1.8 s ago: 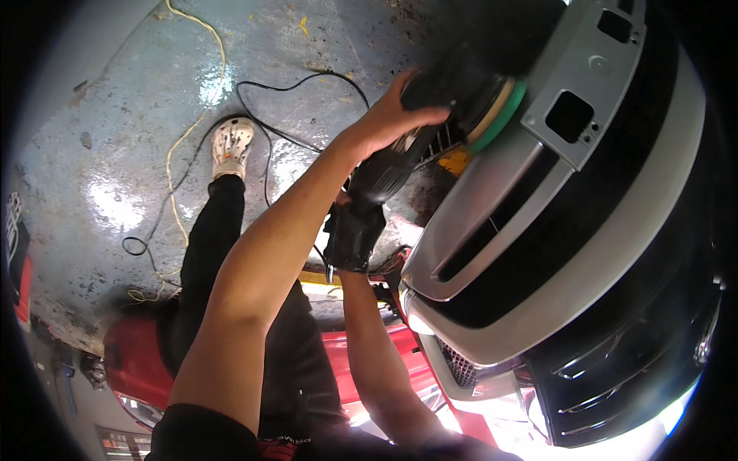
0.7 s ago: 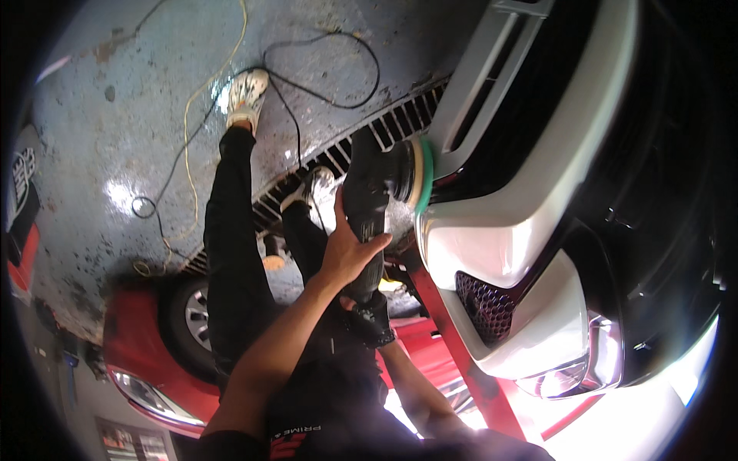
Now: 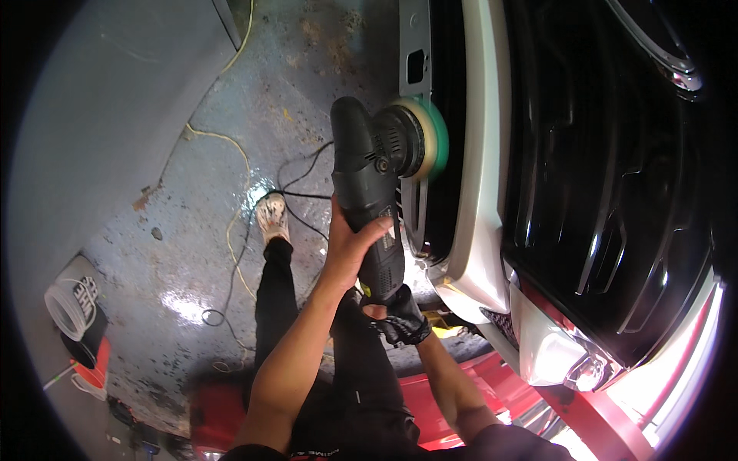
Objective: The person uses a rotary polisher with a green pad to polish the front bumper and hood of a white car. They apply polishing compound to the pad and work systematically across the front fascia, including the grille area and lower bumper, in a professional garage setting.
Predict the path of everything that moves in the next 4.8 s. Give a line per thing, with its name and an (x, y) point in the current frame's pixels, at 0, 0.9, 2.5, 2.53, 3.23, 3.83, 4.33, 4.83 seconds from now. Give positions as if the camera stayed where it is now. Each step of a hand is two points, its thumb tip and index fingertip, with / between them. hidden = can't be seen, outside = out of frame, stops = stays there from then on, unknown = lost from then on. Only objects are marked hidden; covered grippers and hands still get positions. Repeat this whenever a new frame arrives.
black polisher with green pad: (369, 190) (403, 30) (397, 255) (403, 255) (395, 280) (393, 286) (364, 269) (380, 166)
left hand: (387, 220)/(353, 180) (429, 36)/outside (424, 290)/(362, 253) (425, 292)/(364, 256) (422, 299)/(375, 283) (415, 297)/(387, 286) (395, 290)/(354, 258) (408, 182)/(367, 144)
right hand: (364, 308)/(365, 296) (368, 135)/(353, 149) (391, 327)/(370, 313) (392, 327)/(372, 313) (429, 325)/(418, 312) (427, 329)/(421, 315) (369, 331)/(381, 313) (354, 273)/(361, 258)

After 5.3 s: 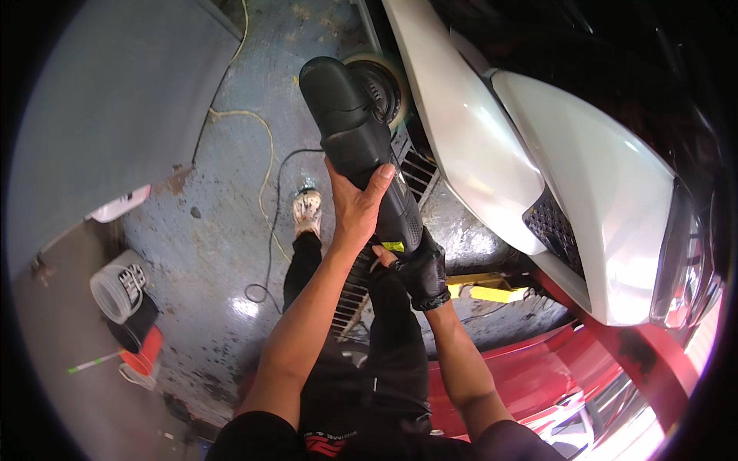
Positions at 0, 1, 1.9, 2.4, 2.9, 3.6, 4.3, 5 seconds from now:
black polisher with green pad: (363, 157) (402, 200) (410, 217) (331, 256) (272, 168) hidden hidden hidden
left hand: (389, 162)/(350, 136) (429, 215)/(389, 195) (427, 230)/(405, 211) (340, 296)/(319, 244) (222, 194)/(262, 142) unknown
right hand: (376, 248)/(400, 222) (424, 253)/(437, 228) (440, 265)/(454, 248) (376, 344)/(387, 302) (324, 333)/(341, 300) outside unknown

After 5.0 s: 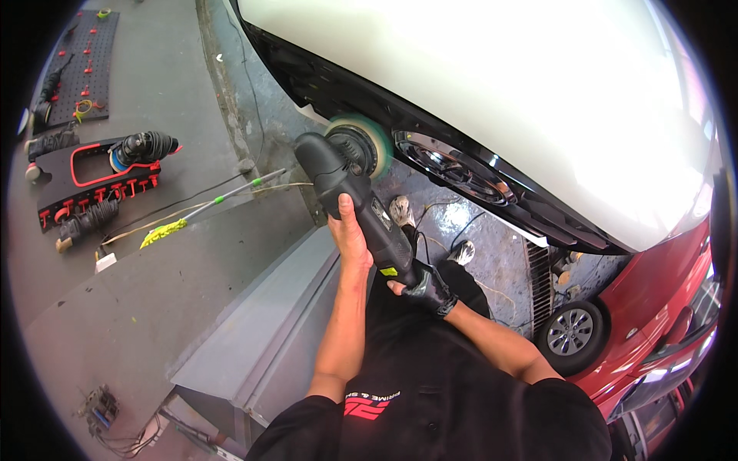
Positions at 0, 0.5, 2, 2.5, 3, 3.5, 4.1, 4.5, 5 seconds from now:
black polisher with green pad: (356, 201) (354, 213) (386, 213) (400, 232) (435, 245) (456, 252) (480, 264) (498, 272) (488, 283)
left hand: (339, 198)/(350, 189) (338, 207)/(346, 197) (373, 209)/(373, 194) (394, 229)/(392, 215) (432, 246)/(427, 228) (460, 258)/(450, 238) (491, 272)/(473, 248) (510, 281)/(493, 258) (495, 290)/(482, 265)
right hand: (391, 286)/(393, 264) (390, 290)/(393, 269) (410, 279)/(410, 264) (425, 297)/(427, 280) (459, 307)/(463, 287) (478, 310)/(478, 288) (493, 315)/(496, 288) (506, 325)/(505, 300) (504, 341)/(501, 322)

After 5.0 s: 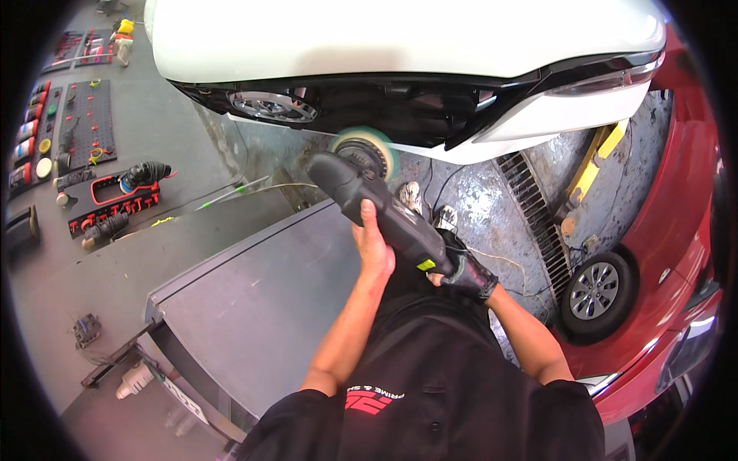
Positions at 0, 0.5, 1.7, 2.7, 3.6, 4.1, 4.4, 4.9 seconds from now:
black polisher with green pad: (376, 207) (369, 192) (408, 206) (405, 193) (534, 184) (512, 193) (533, 197) (587, 160)
left hand: (361, 205)/(367, 191) (352, 184)/(357, 173) (393, 207)/(400, 190) (386, 182)/(401, 170) (556, 212)/(542, 178) (516, 211)/(519, 196) (555, 222)/(546, 191) (617, 194)/(588, 142)
right hand: (430, 280)/(431, 260) (426, 265)/(429, 248) (485, 287)/(478, 267) (484, 272)/(484, 254) (574, 241)/(571, 210) (577, 209)/(574, 190) (581, 232)/(578, 206) (542, 234)/(554, 214)

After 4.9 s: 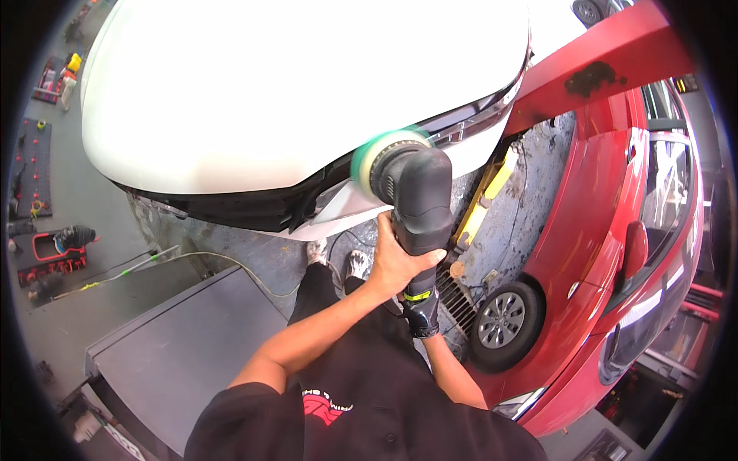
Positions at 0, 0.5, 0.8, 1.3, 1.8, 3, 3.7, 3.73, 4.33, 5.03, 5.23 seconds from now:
black polisher with green pad: (422, 225) (449, 220) (506, 186) (543, 114) (557, 49) (550, 149) (425, 225) (420, 226) (437, 208) (530, 138) (543, 113)
left hand: (436, 256)/(406, 214) (474, 251)/(469, 223) (545, 205)/(533, 180) (572, 130)/(556, 106) (575, 67)/(560, 50) (575, 174)/(559, 148) (439, 263)/(438, 234) (433, 265)/(434, 238) (455, 241)/(452, 205) (553, 162)/(537, 127) (559, 141)/(540, 112)
right hand: (393, 294)/(405, 275) (428, 286)/(441, 269) (486, 254)/(491, 240) (537, 182)/(534, 172) (555, 118)/(554, 110) (533, 236)/(537, 229) (401, 295)/(416, 284) (397, 295)/(412, 284) (405, 254)/(409, 249) (504, 197)/(504, 185) (512, 184)/(507, 176)

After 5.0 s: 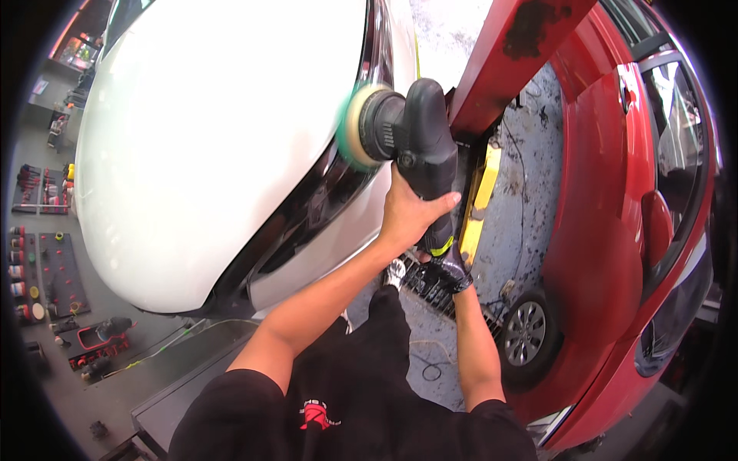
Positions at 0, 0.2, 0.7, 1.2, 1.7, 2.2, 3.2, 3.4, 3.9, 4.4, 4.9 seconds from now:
black polisher with green pad: (429, 167) (443, 122) (382, 253) (281, 322) (263, 332) (269, 340) (313, 319) (323, 322) (338, 319) (357, 314) (348, 340)
left hand: (455, 194)/(424, 154) (466, 156)/(433, 126) (374, 296)/(355, 245) (282, 350)/(271, 313) (273, 359)/(268, 337) (280, 364)/(278, 349) (315, 354)/(317, 330) (322, 355)/(325, 335) (330, 353)/(336, 333) (342, 347)/(347, 323) (333, 381)/(337, 346)
right hand: (420, 247)/(422, 229) (429, 227)/(430, 214) (346, 305)/(351, 292) (271, 341)/(271, 330) (256, 361)/(259, 349) (264, 367)/(267, 352) (316, 350)/(323, 342) (326, 350)/(327, 347) (337, 352)/(339, 343) (344, 347)/(345, 341) (341, 376)/(342, 365)

